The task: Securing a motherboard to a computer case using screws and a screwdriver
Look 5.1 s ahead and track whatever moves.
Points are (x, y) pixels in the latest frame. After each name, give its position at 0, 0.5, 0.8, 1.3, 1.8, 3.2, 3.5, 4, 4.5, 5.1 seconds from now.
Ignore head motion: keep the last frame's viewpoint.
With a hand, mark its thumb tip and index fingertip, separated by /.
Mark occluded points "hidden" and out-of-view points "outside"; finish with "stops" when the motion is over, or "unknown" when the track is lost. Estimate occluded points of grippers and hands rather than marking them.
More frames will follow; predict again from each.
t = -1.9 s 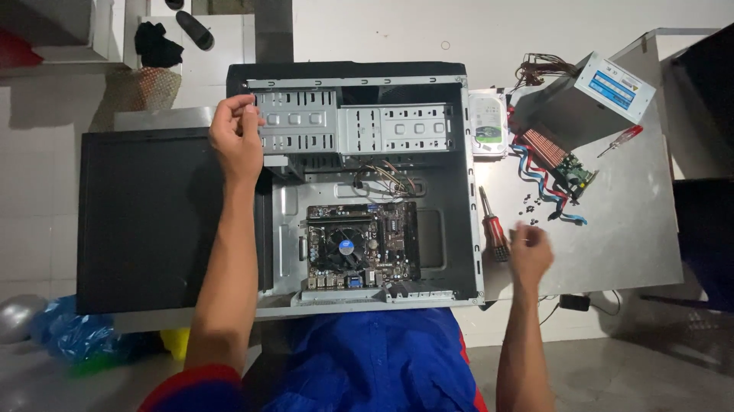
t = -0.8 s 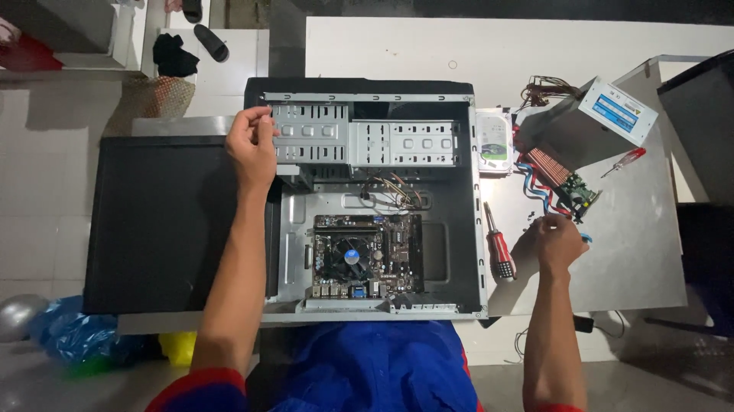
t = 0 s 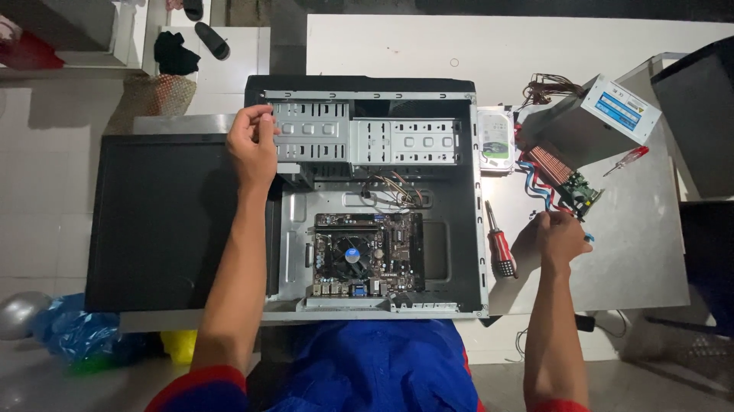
large red-handled screwdriver: (498, 241) (498, 241) (498, 241) (498, 241) (498, 241) (498, 241) (497, 241) (496, 240) (524, 220) (426, 218)
small black screw: hidden hidden hidden hidden hidden (382, 190) (371, 178) (364, 169) (368, 174) (368, 178)
left hand: (265, 116)/(271, 111) (264, 116)/(270, 111) (263, 116)/(270, 111) (264, 115)/(270, 111) (265, 115)/(271, 112) (382, 191)/(384, 189) (367, 173)/(373, 175) (357, 163)/(363, 165) (363, 173)/(368, 173) (366, 177)/(370, 177)
right hand: (544, 214)/(546, 215) (543, 214)/(543, 213) (541, 215)/(544, 215) (541, 213)/(543, 214) (545, 213)/(548, 214) (385, 196)/(386, 189) (447, 186)/(447, 182) (487, 261)/(509, 249) (518, 237)/(546, 224) (434, 241)/(451, 223)

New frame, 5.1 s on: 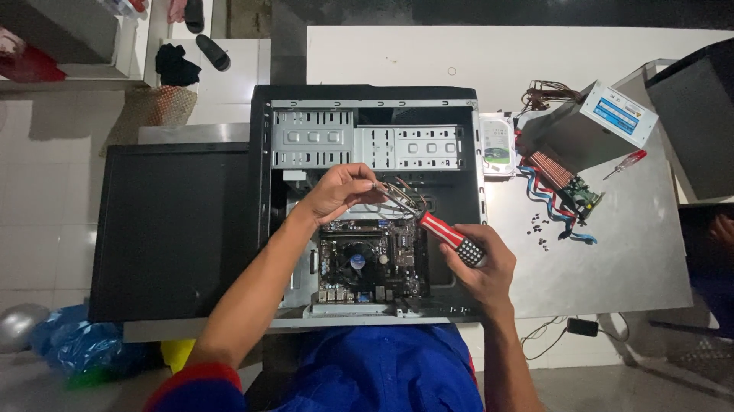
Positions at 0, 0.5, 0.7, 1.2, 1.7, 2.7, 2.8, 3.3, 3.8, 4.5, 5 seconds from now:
large red-handled screwdriver: (432, 223) (428, 221) (430, 216) (434, 212) (438, 218) (415, 224) (414, 222) (414, 221) (409, 218) (402, 217) (401, 217)
left hand: (374, 184)/(377, 183) (373, 184)/(375, 181) (375, 184)/(377, 181) (383, 179)/(387, 178) (387, 184)/(389, 183) (364, 223)/(381, 220) (364, 224)/(381, 220) (366, 226)/(380, 221) (367, 224)/(378, 219) (362, 230)/(369, 226) (366, 230)/(369, 226)
right hand: (442, 246)/(459, 227) (439, 243)/(454, 224) (442, 241)/(453, 222) (442, 236)/(459, 218) (447, 239)/(463, 222) (430, 238)/(430, 217) (426, 235)/(429, 216) (420, 233)/(422, 213) (417, 230)/(414, 208) (402, 217)/(406, 194) (401, 213)/(409, 200)

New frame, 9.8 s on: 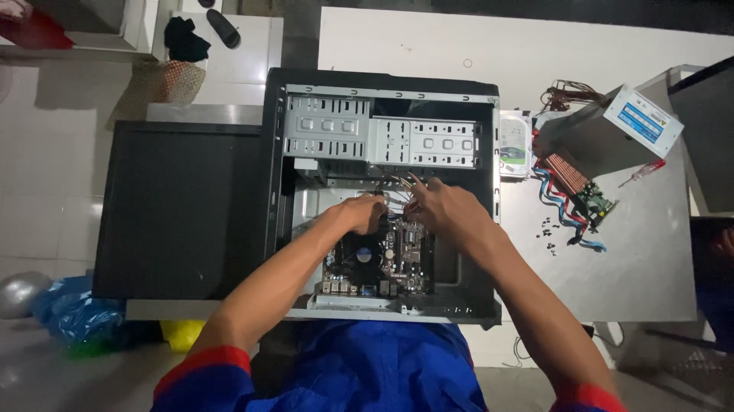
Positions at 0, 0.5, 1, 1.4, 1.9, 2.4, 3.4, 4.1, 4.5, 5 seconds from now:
large red-handled screwdriver: (409, 209) (410, 210) (413, 207) (414, 206) (411, 208) (408, 211) (586, 255) (566, 219) (586, 218) (593, 213)
left hand: (379, 222)/(379, 219) (381, 220)/(383, 214) (381, 223)/(385, 217) (378, 223)/(375, 223) (377, 224)/(379, 220) (385, 223)/(390, 211) stops
right hand: (420, 214)/(418, 196) (418, 219)/(422, 202) (417, 213)/(428, 199) (419, 215)/(430, 198) (416, 211)/(426, 195) (409, 214)/(418, 197) (573, 249)/(577, 247) (554, 222)/(556, 223) (566, 210)/(565, 220) (566, 203)/(563, 203)

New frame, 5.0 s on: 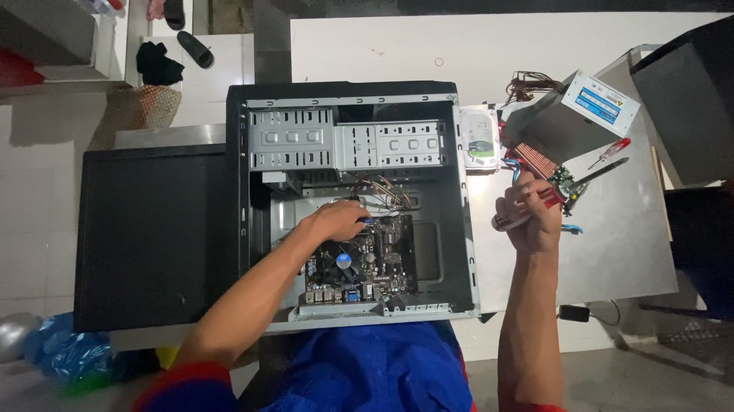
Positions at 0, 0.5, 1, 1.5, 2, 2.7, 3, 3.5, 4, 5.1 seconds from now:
large red-handled screwdriver: (553, 198) (559, 213) (544, 212) (531, 205) (538, 205) (543, 187) (428, 190) (412, 190) (411, 189) (395, 205)
small black screw: hidden hidden hidden hidden hidden (513, 177) (399, 188) (384, 191) (368, 178) (358, 170)
left hand: (366, 224)/(369, 216) (366, 225)/(369, 216) (366, 224)/(369, 215) (366, 223)/(370, 215) (365, 223)/(368, 213) (373, 216)/(377, 209) (380, 196)/(386, 179) (382, 189)/(386, 186) (365, 172)/(371, 172) (357, 169)/(360, 163)
right hand: (527, 191)/(524, 191) (538, 212)/(541, 218) (532, 221)/(538, 217) (521, 212)/(526, 213) (526, 214)/(531, 210) (513, 178)/(517, 187) (393, 195)/(399, 202) (381, 192)/(385, 200) (407, 194)/(394, 177) (391, 210)/(382, 188)

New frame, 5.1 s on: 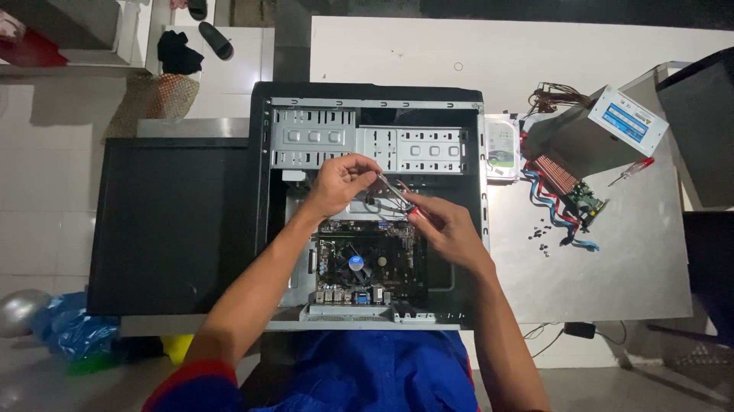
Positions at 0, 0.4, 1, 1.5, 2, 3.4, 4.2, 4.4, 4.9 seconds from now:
large red-handled screwdriver: (414, 212) (415, 211) (413, 211) (411, 209) (410, 210) (412, 208) (466, 210) (464, 235) (440, 223)
left hand: (378, 173)/(381, 167) (376, 175)/(379, 166) (372, 180)/(376, 175) (372, 184)/(378, 177) (378, 176)/(379, 168) (394, 183)/(395, 179) (392, 215)/(390, 213) (381, 226)/(375, 218) (378, 229)/(372, 222)
right hand: (409, 217)/(402, 194) (410, 215)/(406, 193) (407, 217)/(405, 197) (410, 221)/(404, 197) (403, 218)/(402, 195) (402, 216)/(402, 194) (480, 226)/(509, 208) (466, 245)/(489, 226) (441, 234)/(453, 213)

